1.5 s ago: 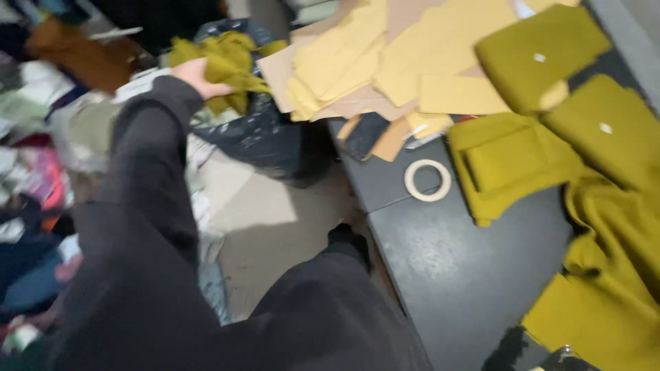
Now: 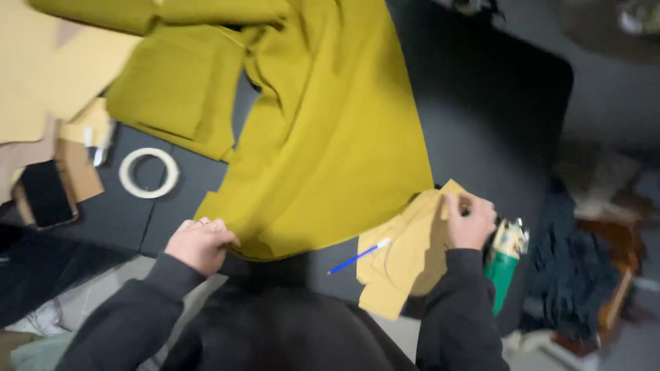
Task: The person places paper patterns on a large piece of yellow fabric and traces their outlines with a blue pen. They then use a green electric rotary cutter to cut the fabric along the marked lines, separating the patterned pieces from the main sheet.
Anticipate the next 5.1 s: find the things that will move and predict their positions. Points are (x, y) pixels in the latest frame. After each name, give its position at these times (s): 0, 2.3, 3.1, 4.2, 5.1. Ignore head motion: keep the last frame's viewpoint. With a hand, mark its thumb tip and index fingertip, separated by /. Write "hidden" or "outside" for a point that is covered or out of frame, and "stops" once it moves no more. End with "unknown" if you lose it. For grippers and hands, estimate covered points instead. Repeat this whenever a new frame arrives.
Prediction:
large yellow fabric sheet: (325, 134) (430, 74) (408, 172) stops
long paper pattern strip: (397, 278) (397, 278) (397, 278) (420, 333) (306, 173)
stack of small curved paper patterns: (407, 245) (407, 245) (407, 245) (381, 287) (360, 282)
left hand: (219, 251)/(238, 241) (285, 85)/(298, 76) (351, 289)/(364, 269) (350, 301)/(354, 300) (296, 201)/(291, 177)

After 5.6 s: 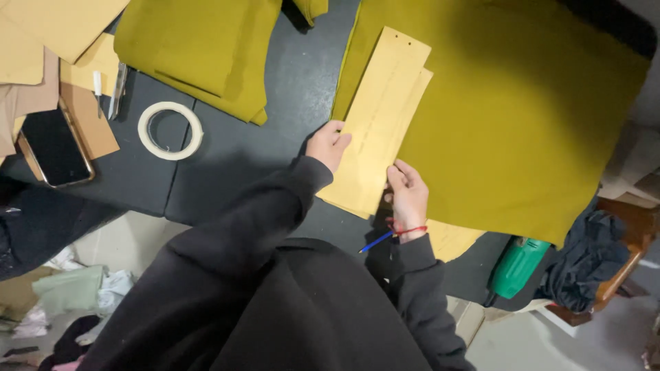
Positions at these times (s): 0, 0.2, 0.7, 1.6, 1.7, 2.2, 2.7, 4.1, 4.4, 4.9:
long paper pattern strip: (376, 118) (377, 112) (364, 113) (364, 118) stops
taped paper pattern strip: (404, 124) (404, 122) (421, 140) (407, 138) stops
blue pen: (379, 240) (379, 240) (379, 240) (385, 250) (378, 245) (401, 179) (341, 171) (406, 11) (442, 26) (417, 74)
left hand: (348, 138)/(345, 130) (348, 139)/(346, 134) (337, 142)/(334, 119) (342, 171)/(349, 157) (345, 196)/(351, 191) (350, 218)/(359, 198) (349, 220)/(362, 196) (371, 107)/(384, 59) (373, 95)/(390, 53) (379, 80)/(395, 53)
right hand: (391, 172)/(393, 164) (395, 168)/(391, 167) (430, 173)/(433, 164) (398, 250)/(399, 240) (397, 248)/(400, 240) (413, 204)/(413, 176) (347, 175)/(344, 173) (400, 23)/(401, 21) (433, 37)/(433, 38) (407, 85)/(411, 78)

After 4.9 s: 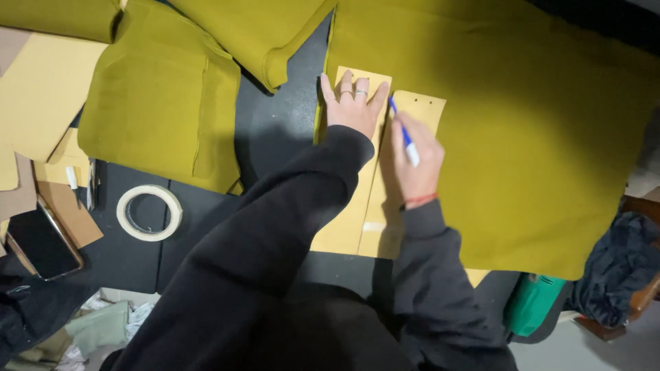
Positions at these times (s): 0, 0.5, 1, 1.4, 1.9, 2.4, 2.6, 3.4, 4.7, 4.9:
taped paper pattern strip: (394, 180) (394, 180) (394, 180) (400, 192) (396, 185) (400, 181) (400, 181) (400, 181) (426, 218) (462, 229)
blue pen: (403, 131) (387, 227) (431, 267) (428, 236) (427, 229) (454, 118) (440, 97) (437, 149) (489, 310) (489, 310)
left hand: (367, 109)/(382, 79) (359, 208)/(362, 187) (356, 234)/(364, 193) (360, 226)/(366, 200) (355, 235)/(365, 204) (394, 172)/(411, 116) (389, 172)/(407, 113) (400, 141)/(420, 106) (398, 304)/(427, 306) (399, 303)/(414, 281)
right hand: (396, 127)/(399, 119) (381, 226)/(385, 216) (420, 261)/(427, 242) (412, 230)/(423, 212) (412, 226)/(416, 212) (444, 111)/(442, 104) (422, 92)/(421, 89) (429, 143)/(434, 134) (471, 304)/(462, 291) (442, 266)/(447, 258)

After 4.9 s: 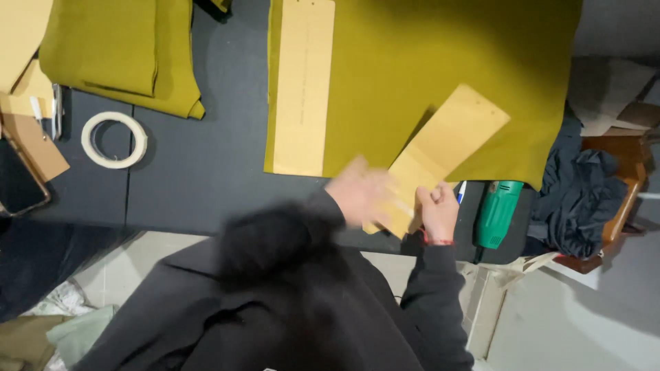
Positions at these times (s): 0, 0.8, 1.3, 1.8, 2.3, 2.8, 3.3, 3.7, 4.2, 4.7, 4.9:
long paper pattern strip: (304, 85) (382, 121) (468, 136) stops
taped paper pattern strip: (438, 157) (402, 147) (486, 148) stops
stack of small curved paper patterns: (397, 216) (397, 216) (412, 212) (432, 217) stops
green electric rotary cutter: (499, 211) (499, 211) (499, 211) (511, 218) (471, 298) (297, 251) (279, 231) (276, 210) (274, 173) (281, 135) (279, 117)
left hand: (382, 215)/(394, 192) (370, 170)/(386, 120) (373, 222)/(369, 191) (390, 242)/(397, 219) (369, 194)/(380, 159) (270, 194)/(266, 185) (266, 186)/(261, 182) (267, 188)/(261, 186) (259, 191)/(253, 188) (255, 196)/(249, 189) (253, 196)/(247, 190)
right hand: (423, 191)/(428, 185) (406, 167)/(401, 158) (519, 199)/(554, 191) (493, 217)/(525, 210) (479, 302)/(469, 283) (285, 266)/(300, 253) (264, 239)/(286, 228) (261, 213)/(283, 209) (264, 177)/(281, 175) (278, 143)/(291, 142) (277, 128)/(290, 127)

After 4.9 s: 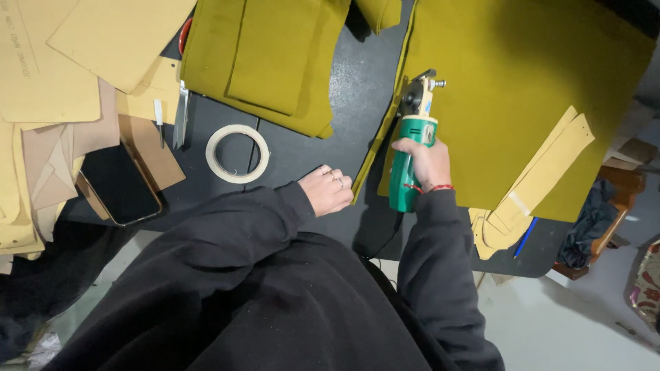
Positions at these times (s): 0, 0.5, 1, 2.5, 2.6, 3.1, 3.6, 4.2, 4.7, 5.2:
green electric rotary cutter: (415, 139) (420, 96) (425, 59) (430, 234) (431, 228) (443, 202) (448, 177) (459, 146) (468, 114) (473, 82)
left hand: (347, 203)/(343, 196) (345, 203)/(339, 198) (343, 201)/(337, 196) (386, 202)/(403, 193) (386, 202)/(402, 193) (384, 201)/(401, 192) (384, 201)/(401, 192) (384, 200)/(400, 191) (383, 198)/(401, 188) (381, 194)/(398, 186)
right hand: (399, 145)/(406, 144) (406, 105)/(410, 106) (412, 66)/(416, 74) (413, 241)/(421, 230) (414, 235)/(423, 226) (422, 207)/(430, 202) (427, 181)/(434, 177) (439, 150)/(443, 150) (447, 119)/(450, 122) (452, 88)/(454, 94)

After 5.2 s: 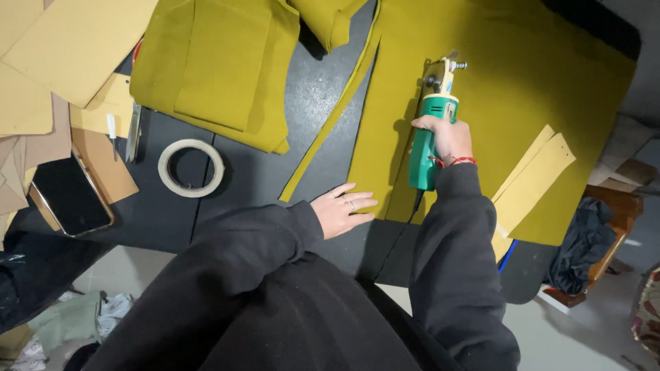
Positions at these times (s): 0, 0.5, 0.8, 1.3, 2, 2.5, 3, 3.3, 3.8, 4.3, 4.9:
green electric rotary cutter: (436, 117) (446, 86) (490, 79) (489, 50) (440, 33) (469, 168) (449, 254) (439, 269) (435, 278) (438, 263) (447, 234)
rectangular yellow fabric piece: hidden hidden (389, 128) (389, 128) (387, 131) (367, 148) outside outside hidden hidden hidden
left hand: (352, 223)/(370, 215) (353, 212)/(353, 209) (347, 205)/(348, 204) (353, 197)/(353, 197) (366, 201)/(368, 197) (365, 132)/(369, 87) outside (380, 118)/(389, 119) (397, 221)/(402, 209) (398, 211)/(404, 211) (399, 211)/(404, 210)
right hand: (420, 122)/(423, 127) (431, 91)/(433, 97) (485, 103)/(484, 77) (493, 76)/(483, 49) (447, 59)/(438, 34) (456, 185)/(462, 164) (430, 264)/(436, 249) (433, 275)/(435, 265) (426, 285)/(430, 268) (425, 268)/(433, 258) (432, 239)/(440, 233)

